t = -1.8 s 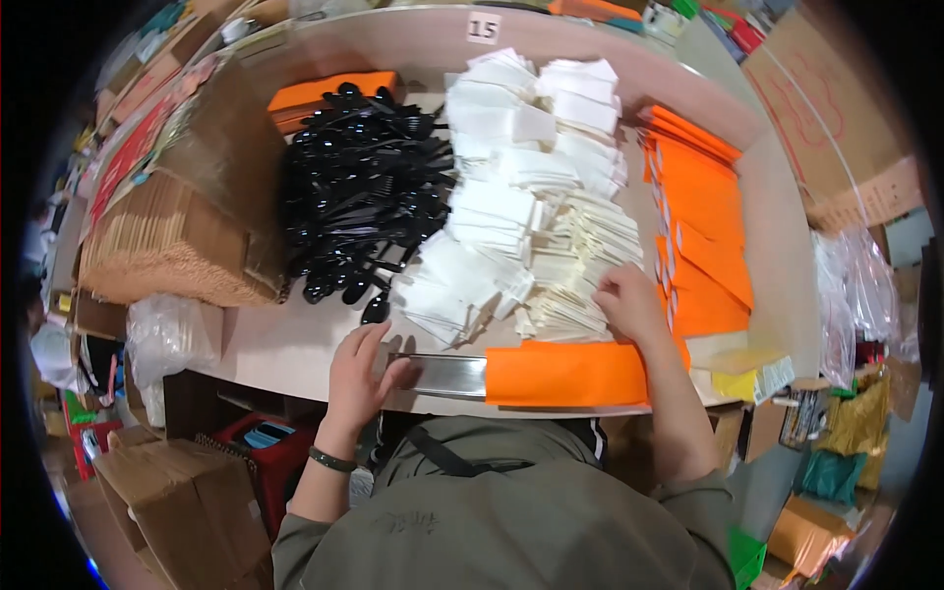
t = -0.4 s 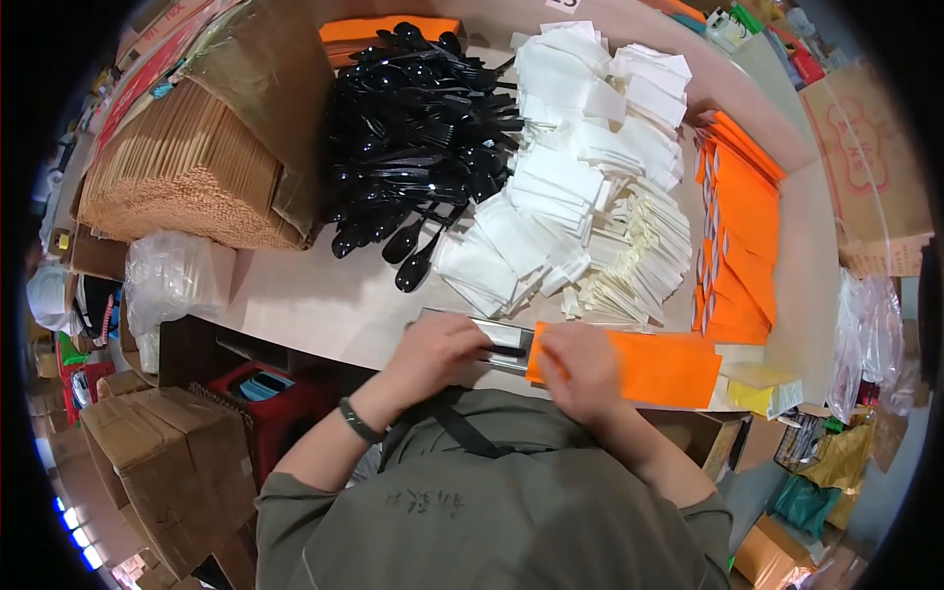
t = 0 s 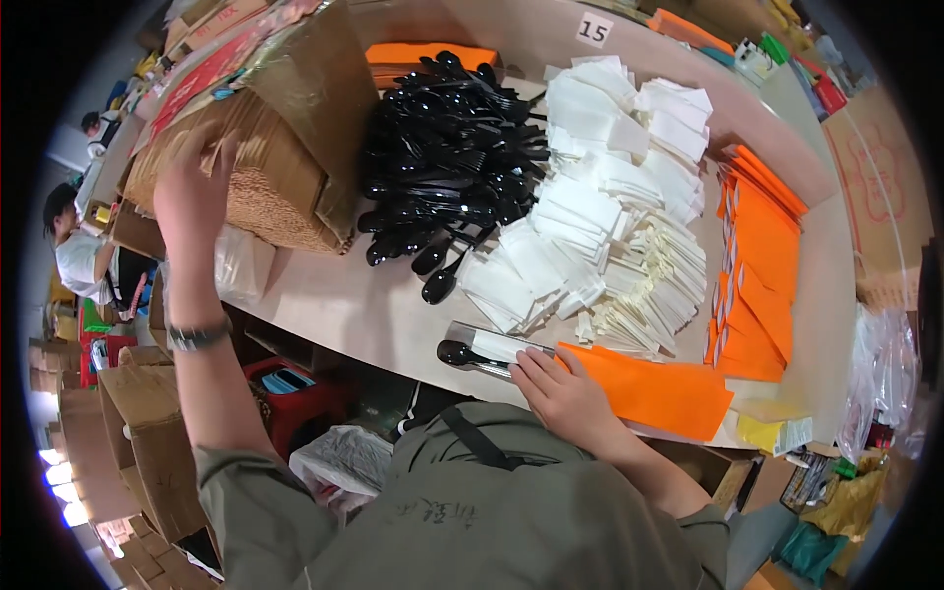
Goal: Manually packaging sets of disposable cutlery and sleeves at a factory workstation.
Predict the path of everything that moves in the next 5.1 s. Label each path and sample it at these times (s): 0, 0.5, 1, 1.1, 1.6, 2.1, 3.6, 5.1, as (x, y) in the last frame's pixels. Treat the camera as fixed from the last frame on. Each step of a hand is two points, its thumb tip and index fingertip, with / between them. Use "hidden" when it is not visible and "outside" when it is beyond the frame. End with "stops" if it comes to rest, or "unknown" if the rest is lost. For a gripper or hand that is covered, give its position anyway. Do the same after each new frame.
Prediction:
metal loading scoop: (494, 353) (494, 353) (494, 353) (494, 353) (494, 353) (576, 369) (493, 351) (493, 351)
orange sleeve: (646, 389) (647, 391) (636, 393) (632, 393) (636, 392) (672, 385) hidden hidden
orange sleeve: hidden hidden hidden hidden hidden hidden (617, 388) (646, 394)
black plastic spoon: (469, 355) (494, 357) (486, 360) (489, 363) hidden hidden hidden hidden
pair of wooden chopsticks: hidden hidden (468, 345) (488, 350) hidden hidden hidden hidden
white napkin and packet: hidden hidden hidden hidden hidden hidden (567, 280) (510, 339)
left hand: (245, 152)/(239, 143) (177, 171)/(178, 156) (406, 329)/(405, 325) (459, 344)/(448, 330) (513, 377)/(515, 324) (527, 424)/(536, 386) (423, 230)/(429, 210) (237, 143)/(234, 129)
right hand: (531, 393)/(520, 371) (539, 407)/(533, 379) (551, 399)/(527, 374) (534, 397)/(520, 370) (547, 394)/(548, 366) (642, 390)/(645, 362) (579, 285)/(588, 285) (521, 388)/(511, 365)

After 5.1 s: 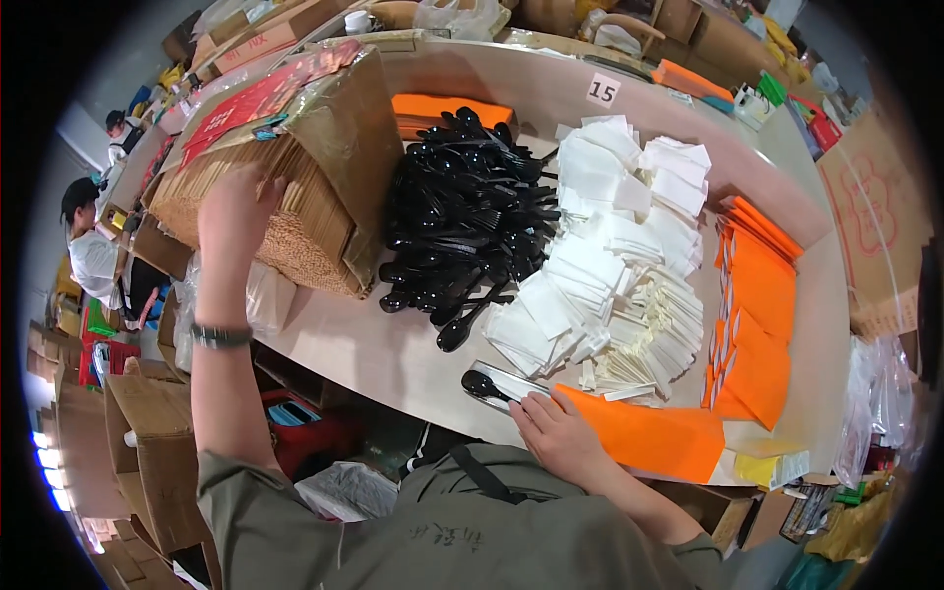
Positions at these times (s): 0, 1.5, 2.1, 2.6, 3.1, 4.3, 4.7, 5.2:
metal loading scoop: (510, 391) (510, 391) (622, 429) (528, 416) (506, 395) stops
orange sleeve: (643, 434) (637, 437) (760, 387) stops
orange sleeve: hidden hidden (673, 435) (656, 431) (624, 425) (624, 425) (640, 424) (650, 433)
black plastic spoon: hidden hidden hidden hidden hidden (479, 327) (477, 359) (475, 397)
white napkin and packet: hidden hidden hidden hidden hidden (484, 389) (518, 391) (502, 393)
left hand: (272, 183)/(270, 170) (532, 430)/(530, 388) (550, 476)/(565, 444) (466, 441)/(478, 403) (434, 363)/(432, 341) (459, 325)/(460, 321) (499, 409)/(500, 399) (263, 186)/(264, 176)
right hand: (526, 430)/(517, 408) (540, 437)/(543, 406) (587, 464)/(600, 440) (577, 415)/(588, 423) (647, 385)/(658, 389) (499, 407)/(504, 399) (538, 429)/(528, 408) (534, 435)/(525, 416)

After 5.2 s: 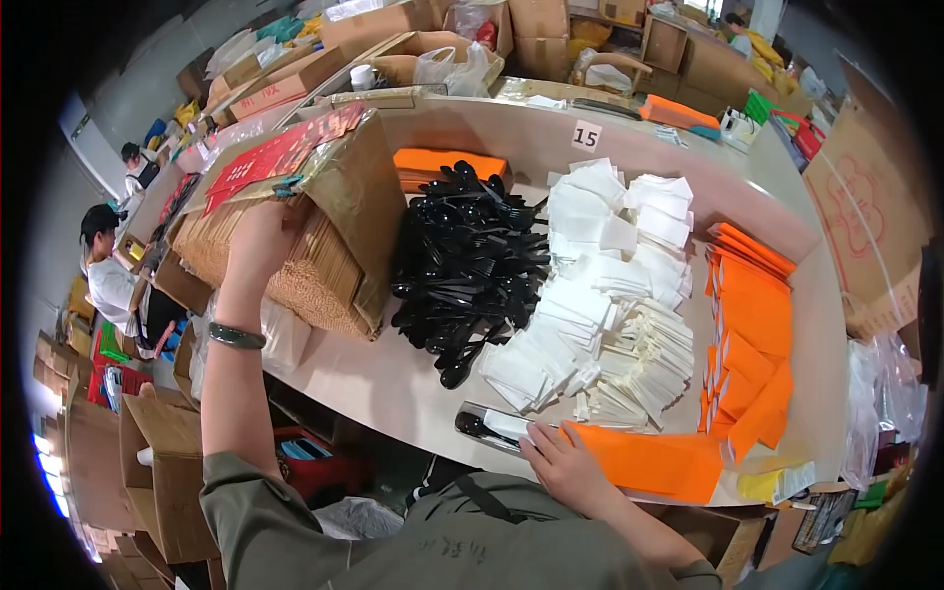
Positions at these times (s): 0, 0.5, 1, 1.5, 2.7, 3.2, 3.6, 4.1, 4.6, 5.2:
metal loading scoop: (499, 429) (499, 429) (499, 429) (530, 447) (527, 442) (501, 429) stops
orange sleeve: (646, 459) (641, 451) (630, 454) (642, 460) (757, 371) hidden hidden hidden hidden hidden
orange sleeve: hidden hidden hidden hidden (641, 449) (607, 452) (607, 452) (607, 452) (652, 449) (647, 456)
black plastic spoon: (481, 428) (482, 426) (511, 428) hidden hidden hidden hidden hidden hidden hidden
black plastic spoon: hidden hidden hidden hidden hidden hidden hidden (493, 378) (481, 412) (495, 421)
pair of wooden chopsticks: hidden (412, 365) (502, 411) hidden hidden hidden hidden hidden hidden hidden
white napkin and packet: hidden hidden hidden hidden hidden hidden (524, 379) (494, 429) (499, 417) (520, 421)
left hand: (287, 226)/(287, 217) (358, 384)/(363, 386) (489, 416)/(473, 391) (512, 462)/(528, 421) (503, 454)/(526, 414) (426, 347)/(430, 334) (444, 301)/(450, 289) (477, 385)/(484, 373) (372, 321)/(386, 311) (262, 209)/(258, 202)
right hand: (538, 465)/(528, 447) (548, 468)/(532, 446) (535, 465)/(542, 436) (556, 472)/(545, 453) (558, 439)/(564, 438) (623, 393)/(629, 392) (530, 386)/(537, 383) (505, 437)/(510, 436) (524, 462)/(515, 440) (540, 465)/(532, 443)

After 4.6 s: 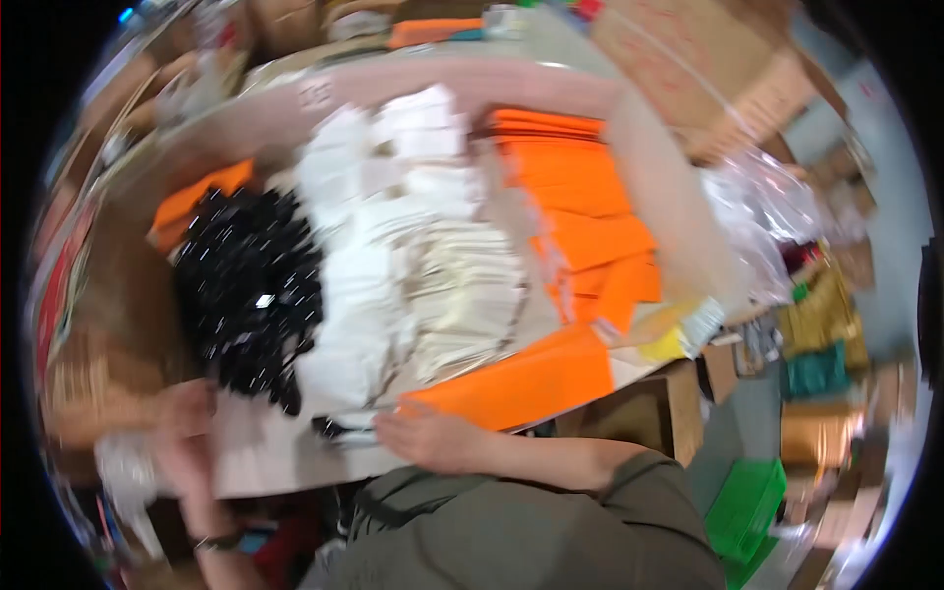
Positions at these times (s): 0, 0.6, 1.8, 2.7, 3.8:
metal loading scoop: (351, 428) (351, 428) (351, 428) (392, 407) (367, 430)
orange sleeve: (512, 382) (509, 393) (503, 395) (609, 254) hidden
orange sleeve: hidden hidden hidden (529, 381) (489, 390)
white napkin and packet: (356, 422) (375, 415) hidden hidden hidden
left hand: (193, 407)/(199, 389) (69, 364)/(65, 358) (386, 457)/(355, 412) (378, 462)/(357, 434) (265, 406)/(254, 390)
right hand: (407, 450)/(384, 434) (422, 445)/(399, 430) (425, 448)/(406, 431) (436, 425)/(460, 418) (498, 319)/(505, 314)

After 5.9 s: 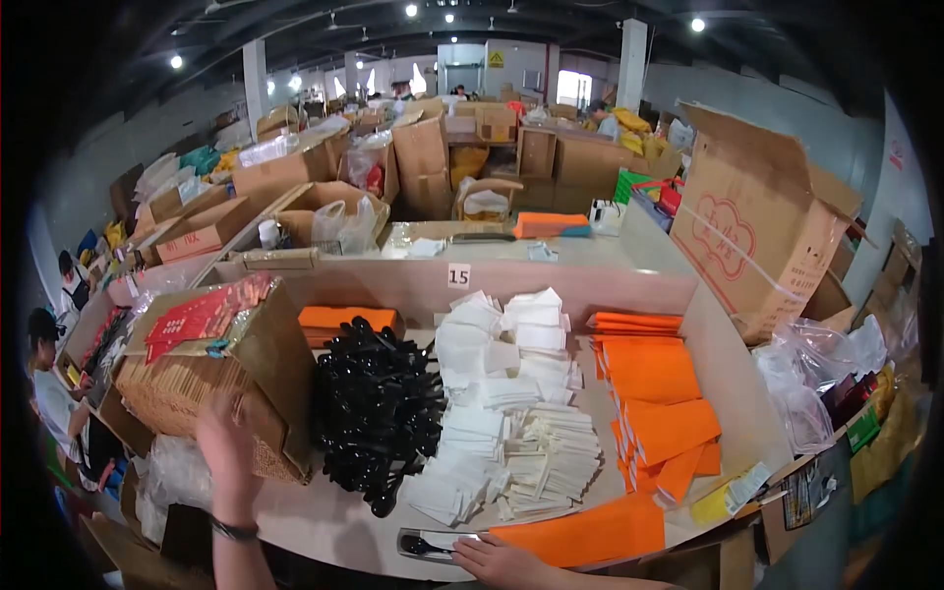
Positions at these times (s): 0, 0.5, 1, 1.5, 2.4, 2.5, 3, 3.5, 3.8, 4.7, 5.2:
metal loading scoop: (438, 544) (438, 544) (438, 544) (438, 544) (443, 526) (445, 527) (511, 533) (483, 480) (465, 549) (434, 538) (434, 538)
orange sleeve: (583, 535) (587, 530) (581, 538) (573, 540) (657, 438) (649, 396) hidden hidden hidden hidden hidden
orange sleeve: hidden hidden hidden hidden (573, 544) (573, 544) (573, 544) (591, 533) (590, 530) (545, 537) (545, 537)
black plastic spoon: (423, 547) (424, 539) (424, 539) (448, 536) hidden hidden hidden hidden hidden hidden hidden
pair of wooden chopsticks: hidden hidden (414, 547) (448, 529) hidden hidden hidden hidden hidden hidden hidden
white napkin and packet: hidden hidden hidden hidden hidden hidden hidden hidden hidden (443, 480) (437, 552)
left hand: (257, 416)/(251, 410) (203, 388)/(202, 377) (365, 547)/(364, 542) (453, 540)/(437, 524) (422, 560)/(404, 535) (424, 560)/(404, 537) (483, 589)/(484, 552) (449, 521)/(439, 505) (425, 573)/(428, 540) (361, 450)/(363, 440) (376, 459)/(379, 448)
right hand: (473, 571)/(457, 556) (479, 562)/(473, 551) (495, 567)/(471, 553) (484, 566)/(480, 544) (666, 468)/(655, 411) (646, 435)/(651, 379) (577, 539)/(560, 498) (509, 547)/(528, 545) (515, 537)/(523, 537) (452, 487)/(455, 485) (460, 556)/(464, 554)

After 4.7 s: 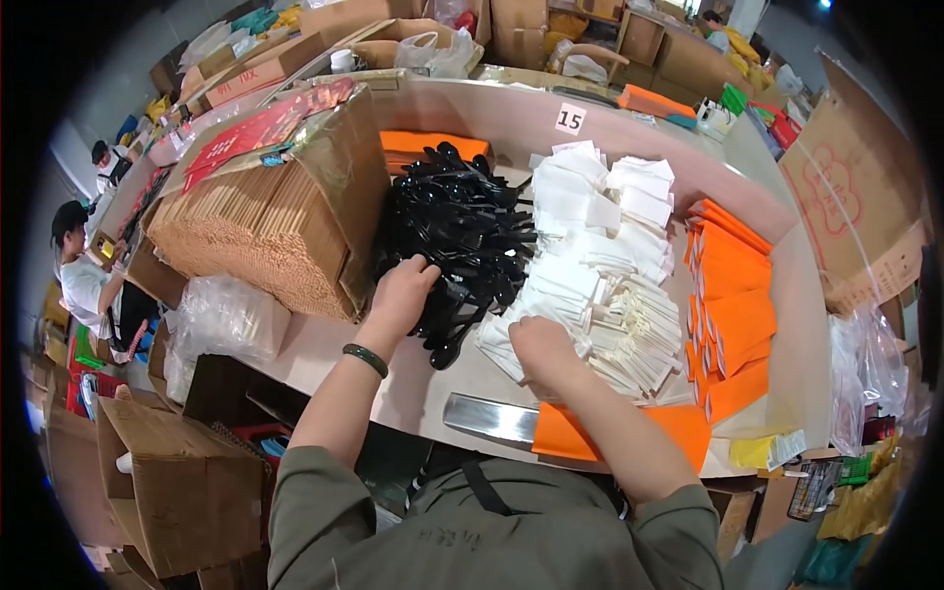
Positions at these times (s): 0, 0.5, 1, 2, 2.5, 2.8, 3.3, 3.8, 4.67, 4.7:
metal loading scoop: (494, 420) (494, 420) (494, 420) (494, 420) (494, 420) (494, 420) (543, 383) (539, 387) (507, 416) (510, 412)
orange sleeve: (619, 435) (619, 435) (622, 431) (638, 428) (632, 431) (633, 433) (742, 380) (736, 368) stops
orange sleeve: hidden hidden hidden hidden hidden hidden (636, 432) (646, 433) (615, 429) (616, 428)
black plastic spoon: hidden (456, 285) (465, 326) (484, 405) (500, 417) hidden hidden hidden hidden hidden
pair of wooden chopsticks: hidden hidden hidden (258, 272) (500, 400) hidden hidden hidden hidden hidden
white napkin and packet: (510, 336) (487, 418) (495, 413) (511, 402) (512, 397) hidden hidden hidden hidden hidden
left hand: (427, 288)/(431, 277) (448, 299)/(453, 288) (492, 418)/(490, 408) (268, 340)/(272, 337) (486, 400)/(480, 386) (536, 421)/(532, 399) (489, 425)/(483, 400) (495, 439)/(491, 414) (492, 443)/(510, 399) (494, 439)/(513, 395)
right hand: (519, 346)/(522, 345) (511, 428)/(515, 426) (527, 441)/(519, 421) (540, 447)/(528, 424) (525, 444)/(520, 417) (541, 444)/(548, 417) (644, 390)/(656, 383) (570, 437)/(589, 430) (551, 449)/(572, 434) (549, 446)/(567, 431)

